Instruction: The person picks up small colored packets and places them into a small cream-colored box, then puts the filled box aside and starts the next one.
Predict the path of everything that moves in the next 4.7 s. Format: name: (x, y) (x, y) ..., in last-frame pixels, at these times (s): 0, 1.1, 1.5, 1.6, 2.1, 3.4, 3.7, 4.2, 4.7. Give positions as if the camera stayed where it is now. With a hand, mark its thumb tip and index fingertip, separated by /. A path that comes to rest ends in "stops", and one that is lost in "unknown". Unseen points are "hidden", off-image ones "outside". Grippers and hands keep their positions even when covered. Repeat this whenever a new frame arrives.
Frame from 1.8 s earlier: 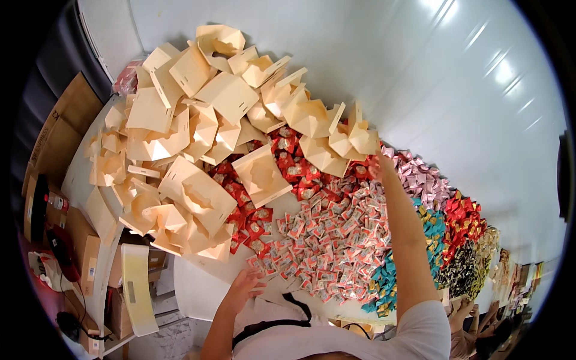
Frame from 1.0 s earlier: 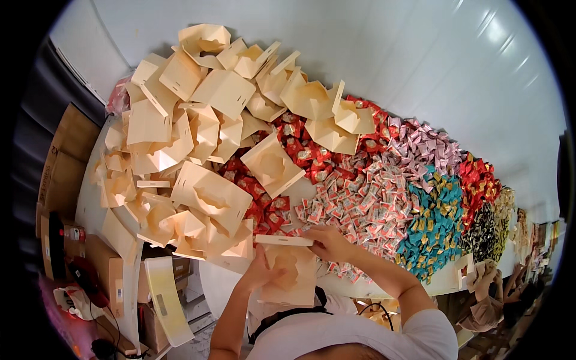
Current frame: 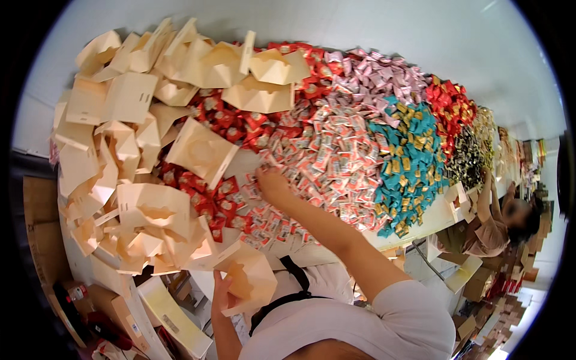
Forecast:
cream cardboard box: (246, 277) (301, 257) (315, 254) (317, 253) (348, 234) (364, 229) (366, 232) (370, 230) (377, 229)
handful of colored packets: (265, 171) (414, 122) (402, 168) (394, 167) (401, 161) (376, 235) (383, 243) (373, 231) (382, 229)
left hand: (230, 278)/(221, 259) (276, 263)/(259, 247) (289, 258)/(272, 241) (291, 257)/(274, 239) (320, 232)/(306, 219) (347, 215)/(317, 204) (340, 214)/(320, 205) (349, 216)/(325, 203) (355, 224)/(337, 206)
right hand: (263, 185)/(263, 172) (400, 131)/(399, 119) (386, 175)/(387, 162) (382, 174)/(383, 160) (389, 164)/(388, 154) (360, 228)/(360, 215) (363, 234)/(357, 216) (362, 222)/(364, 212) (378, 233)/(377, 228)

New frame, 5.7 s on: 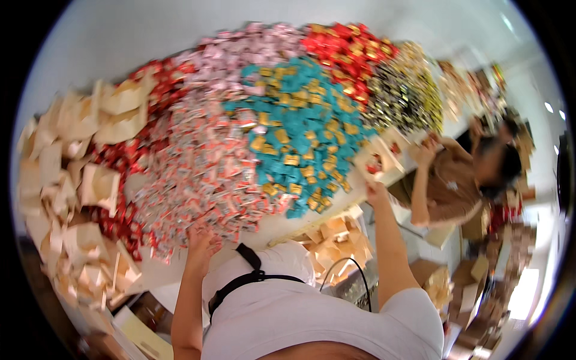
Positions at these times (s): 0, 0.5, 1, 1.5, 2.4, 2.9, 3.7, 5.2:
cream cardboard box: (79, 115) (79, 115) (93, 112) (104, 271) (147, 288) (158, 282) (169, 251) (142, 237)
handful of colored packets: hidden hidden hidden hidden (146, 203) (143, 198) (211, 76) (169, 225)
left hand: (210, 233)/(203, 222) (177, 267)/(174, 260) (160, 295)/(160, 288) (128, 272)/(117, 255) (152, 295)/(150, 289) (159, 292)/(156, 283) (165, 261)/(162, 256) (185, 232)/(159, 214)
right hand: (373, 179)/(370, 176) (337, 154)/(339, 152) (112, 97)/(125, 90) (140, 229)/(130, 224) (149, 209)/(143, 195) (153, 210)/(142, 200) (211, 80)/(212, 68) (181, 235)/(157, 209)

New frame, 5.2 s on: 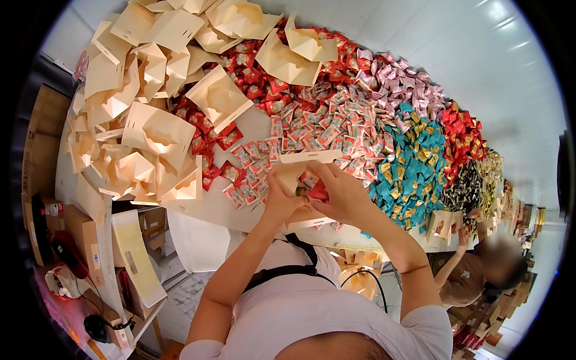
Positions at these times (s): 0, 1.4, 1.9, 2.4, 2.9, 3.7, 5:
cream cardboard box: (306, 186) (331, 193) (363, 211) (399, 229) (446, 206) hidden (446, 202)
cream cardboard box: (310, 43) (310, 43) (310, 43) (310, 43) (310, 43) (315, 38) (220, 221)
handful of colored packets: (313, 187) (328, 192) (352, 207) (391, 229) hidden hidden hidden
left hand: (309, 198)/(283, 165) (322, 203)/(303, 171) (346, 216)/(335, 184) (380, 240)/(371, 207) (307, 219)/(302, 204) (225, 225)/(226, 216) (214, 226)/(204, 209)
right hand: (315, 201)/(314, 167) (338, 203)/(337, 189) (352, 224)/(359, 219) (390, 250)/(391, 245) (444, 203)/(443, 204) (342, 53)/(340, 54) (281, 112)/(282, 104)

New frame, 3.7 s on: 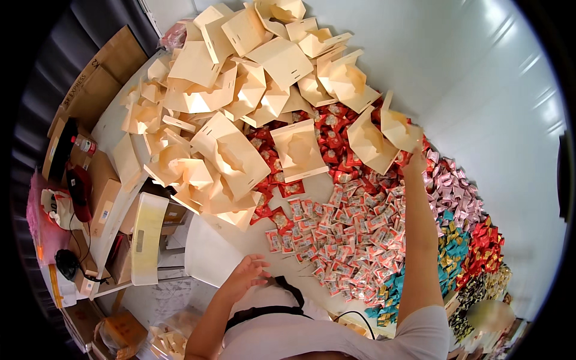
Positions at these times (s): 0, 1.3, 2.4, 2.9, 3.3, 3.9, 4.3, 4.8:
cream cardboard box: (400, 129) (257, 259) (282, 259) (287, 255) (291, 253) (301, 252) (298, 253) (314, 263)
handful of colored packets: hidden (348, 175) (360, 218) (423, 171) (424, 177) (433, 231) (423, 249) (427, 287)
left hand: (260, 266)/(263, 256) (248, 261)/(242, 240) (267, 260)/(263, 240) (276, 256)/(268, 238) (279, 254)/(271, 236) (286, 246)/(278, 227) (285, 248)/(280, 229) (301, 257)/(296, 235)
right hand: (415, 147)/(412, 148) (344, 182)/(347, 175) (351, 220)/(359, 211) (420, 180)/(423, 169) (421, 181)/(427, 169) (423, 233)/(424, 230) (435, 243)/(430, 236) (413, 280)/(423, 277)

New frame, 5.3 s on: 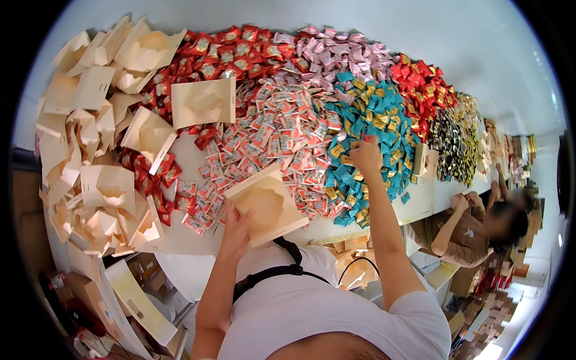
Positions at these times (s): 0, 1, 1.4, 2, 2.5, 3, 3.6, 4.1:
cream cardboard box: (265, 205) (293, 201) (290, 201) (295, 203) (295, 203) (292, 204) (293, 203) (352, 212)
handful of colored packets: (365, 142) (290, 203) (288, 202) (291, 203) (292, 202) (291, 202) (293, 203) (356, 211)
left hand: (253, 211)/(240, 194) (278, 201)/(256, 178) (277, 200)/(259, 183) (281, 201)/(265, 183) (282, 202)/(263, 180) (281, 206)/(266, 185) (276, 205)/(261, 189) (339, 225)/(329, 201)
right hand: (349, 152)/(355, 148) (286, 207)/(279, 193) (291, 203)/(292, 185) (303, 214)/(294, 203) (301, 210)/(300, 199) (302, 203)/(304, 200) (307, 202)/(313, 182) (362, 236)/(359, 230)

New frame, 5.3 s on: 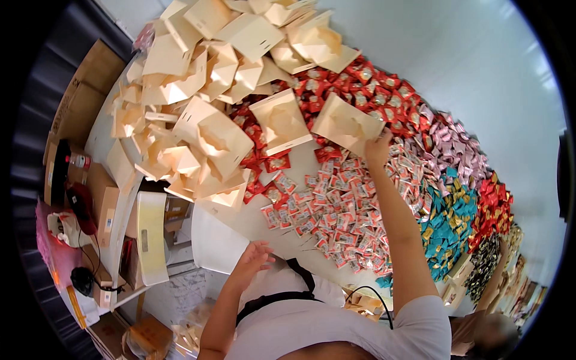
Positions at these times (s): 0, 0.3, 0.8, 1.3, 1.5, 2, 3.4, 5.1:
cream cardboard box: (347, 124) (361, 157) (255, 232) (232, 249) (242, 248) (265, 228) (336, 240) (380, 249)
handful of colored packets: hidden hidden hidden (278, 177) (289, 183) (436, 155) (434, 203) (375, 244)
left hand: (266, 254)/(267, 243) (259, 227)/(247, 206) (258, 241)/(244, 210) (225, 254)/(212, 230) (234, 251)/(223, 225) (253, 231)/(241, 209) (324, 245)/(313, 219) (364, 250)/(357, 219)
right hand: (371, 137)/(387, 128) (388, 163)/(395, 155) (279, 219)/(270, 204) (274, 192)/(271, 178) (284, 189)/(284, 177) (432, 158)/(434, 153) (431, 211)/(436, 203) (373, 256)/(376, 238)

